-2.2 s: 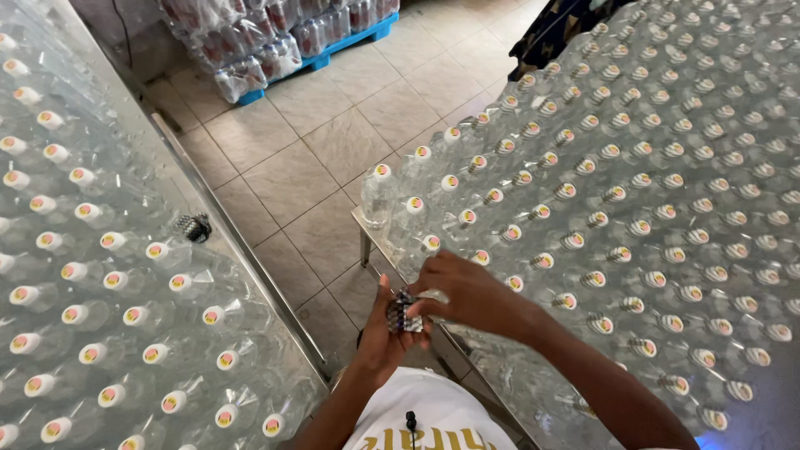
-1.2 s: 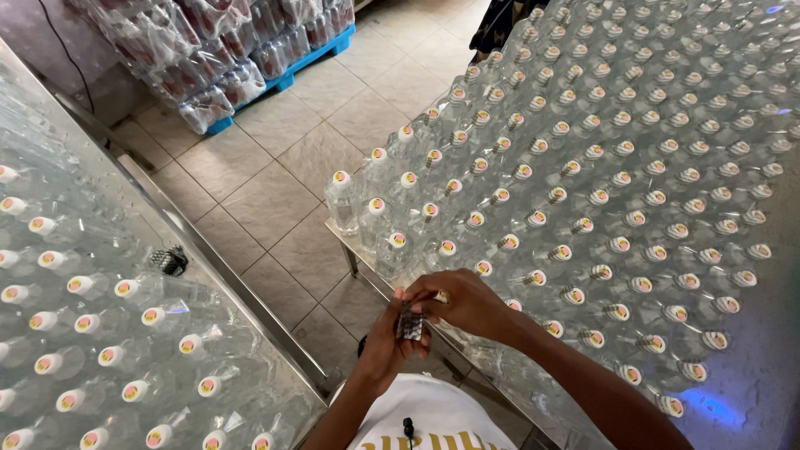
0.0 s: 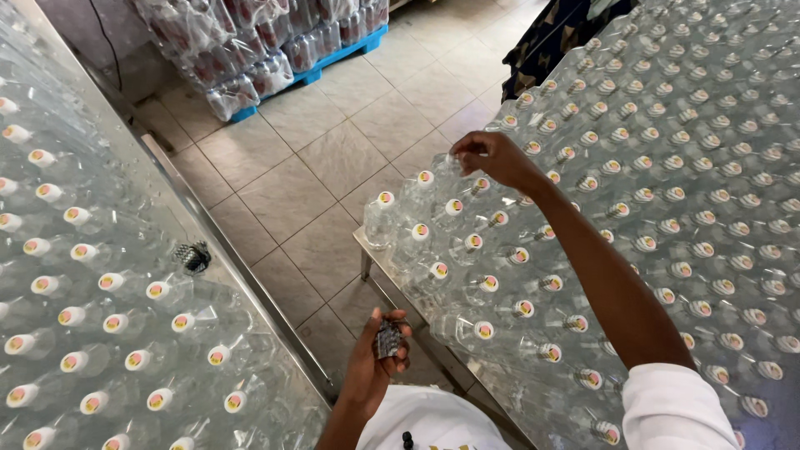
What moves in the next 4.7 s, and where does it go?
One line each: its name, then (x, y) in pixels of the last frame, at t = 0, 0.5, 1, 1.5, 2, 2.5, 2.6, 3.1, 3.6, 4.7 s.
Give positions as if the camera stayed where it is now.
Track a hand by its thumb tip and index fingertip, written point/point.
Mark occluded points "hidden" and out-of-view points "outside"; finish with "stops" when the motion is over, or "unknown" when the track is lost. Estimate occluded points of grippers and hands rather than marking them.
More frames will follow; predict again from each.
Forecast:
stack of black-patterned plastic cap seals: (388, 340) (386, 330) (387, 330) (387, 328) (390, 328) (391, 327) (399, 327) (428, 344) (427, 344) (403, 335)
clear printed cap seal: hidden hidden hidden hidden hidden hidden hidden (436, 327) (462, 265) (456, 203)
left hand: (375, 313)/(404, 316) (373, 305)/(401, 308) (376, 304)/(402, 308) (375, 304)/(402, 308) (377, 303)/(405, 308) (377, 301)/(407, 305) (382, 298)/(417, 301) (416, 312)/(450, 321) (411, 311)/(448, 319) (387, 306)/(420, 313)
right hand: (457, 155)/(452, 157) (451, 144)/(454, 146) (450, 149)/(452, 151) (449, 165)/(451, 141) (450, 174)/(446, 157) (431, 205)/(428, 180) (420, 286)/(417, 283) (441, 339)/(444, 333) (463, 266)/(461, 264) (471, 197)/(449, 199)

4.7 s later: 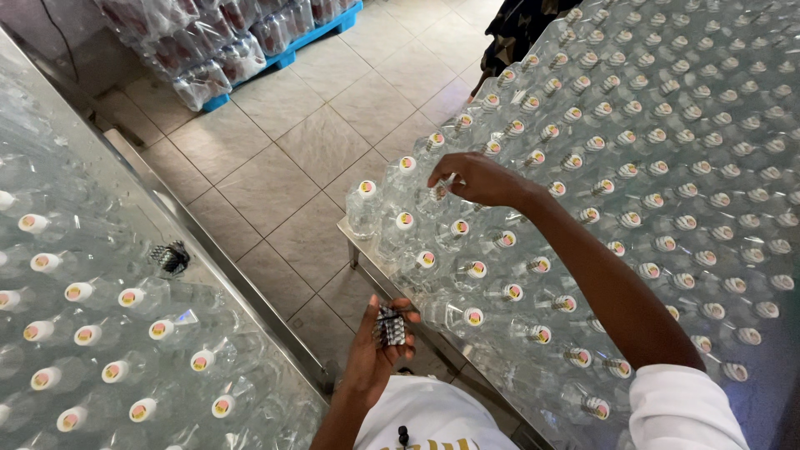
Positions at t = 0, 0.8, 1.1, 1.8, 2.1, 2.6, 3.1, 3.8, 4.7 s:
stack of black-patterned plastic cap seals: (391, 328) (391, 328) (389, 328) (386, 328) (387, 328) (384, 329) (386, 332) (393, 346) (472, 397)
left hand: (374, 299)/(408, 304) (374, 299)/(409, 304) (372, 300)/(405, 306) (370, 299)/(403, 306) (370, 300)/(402, 305) (368, 300)/(400, 305) (370, 305)/(402, 309) (377, 318)/(409, 322) (459, 350)/(497, 378)
right hand: (455, 182)/(433, 185) (437, 201)/(431, 192) (434, 203)/(431, 189) (429, 206)/(437, 191) (429, 207)/(441, 193) (433, 210)/(424, 186) (432, 209)/(427, 196) (428, 210)/(424, 197) (459, 393)/(469, 383)

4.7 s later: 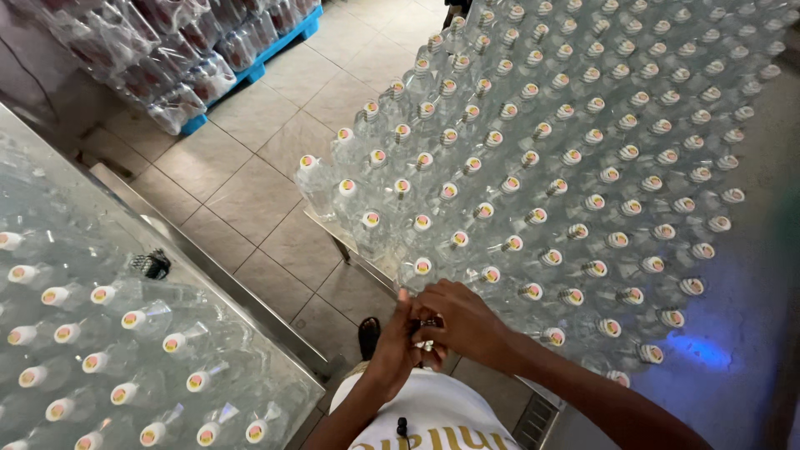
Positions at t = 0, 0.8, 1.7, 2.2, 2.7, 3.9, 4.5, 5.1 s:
stack of black-patterned plastic cap seals: (421, 335) (432, 367) (379, 296) (354, 288) (339, 287) (323, 292) (321, 293) (338, 289)
clear printed cap seal: hidden hidden (394, 304) (371, 286) (367, 217) (347, 184) (352, 185) (345, 184)
left hand: (402, 293)/(446, 316) (418, 328)/(439, 347) (394, 283)/(403, 275) (360, 272)/(370, 267) (338, 266)/(359, 261) (318, 273)/(334, 270) (317, 275)/(335, 273) (305, 270)/(354, 257)
right hand: (414, 337)/(422, 326) (429, 357)/(433, 351) (396, 314)/(396, 299) (373, 288)/(375, 277) (368, 210)/(363, 212) (346, 189)/(340, 183) (356, 198)/(342, 184) (353, 269)/(342, 251)

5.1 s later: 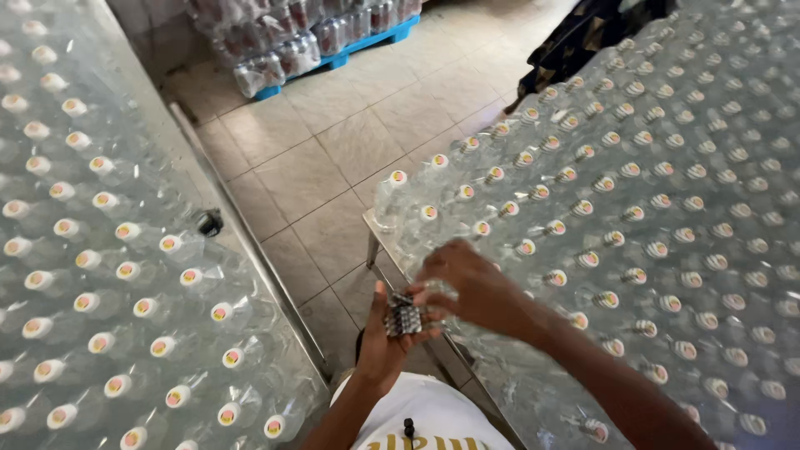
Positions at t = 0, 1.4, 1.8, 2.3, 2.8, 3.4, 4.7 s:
stack of black-patterned plastic cap seals: (402, 316) (491, 390) (428, 290) (402, 209) (370, 188) stops
clear printed cap seal: hidden (517, 396) (448, 290) (422, 200) (439, 142) stops
left hand: (377, 288)/(425, 288) (512, 380)/(522, 384) (450, 275)/(458, 292) (421, 192)/(434, 205) (379, 170)/(397, 176) (378, 176)/(394, 184) (380, 177)/(394, 186)
right hand: (423, 300)/(419, 281) (522, 403)/(523, 399) (450, 299)/(453, 299) (419, 211)/(429, 209) (439, 143)/(445, 146) (440, 142)/(441, 140) (438, 156)/(443, 155)

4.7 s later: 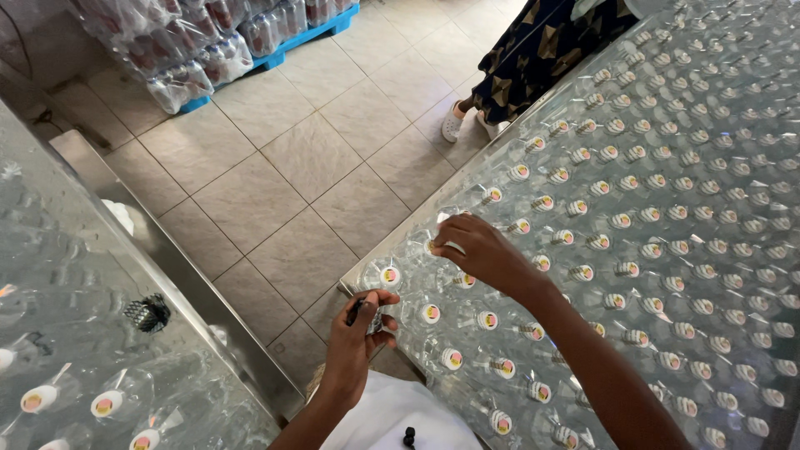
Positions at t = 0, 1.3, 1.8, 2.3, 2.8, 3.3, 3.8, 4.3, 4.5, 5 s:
stack of black-patterned plastic cap seals: (365, 315) (370, 308) (393, 319) (393, 314) (365, 300) (354, 281) (357, 283) (357, 297) (359, 298) (349, 293)
clear printed cap seal: hidden hidden (393, 303) (402, 285) (392, 290) (386, 264) (387, 266) (388, 275) (390, 277) (383, 278)
left hand: (373, 296)/(388, 298) (377, 289)/(390, 292) (368, 282)/(418, 284) (383, 285)/(412, 289) (386, 284)/(395, 279) (375, 265)/(375, 265) (377, 266)/(382, 264) (380, 284)/(381, 270) (386, 289)/(382, 270) (378, 287)/(372, 268)
right hand: (433, 252)/(438, 249) (431, 266)/(415, 238) (389, 310)/(401, 301) (412, 282)/(410, 272) (400, 292)/(405, 292) (394, 265)/(399, 262) (394, 263)/(402, 262) (391, 291)/(397, 280) (391, 288)/(392, 269) (396, 291)/(382, 260)

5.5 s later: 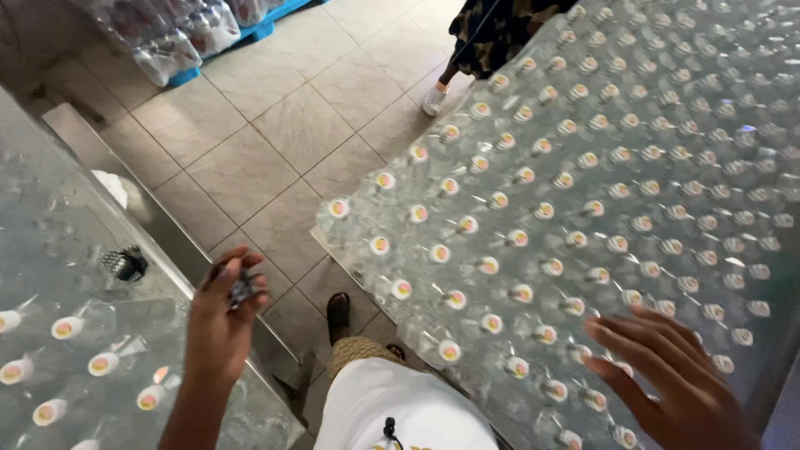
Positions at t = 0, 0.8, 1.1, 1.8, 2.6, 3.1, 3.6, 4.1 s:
stack of black-patterned plastic cap seals: (238, 288) outside outside outside outside outside outside outside
left hand: (233, 267)/(243, 254) outside outside outside outside outside outside outside
right hand: (593, 368)/(591, 327) outside outside outside outside outside outside outside

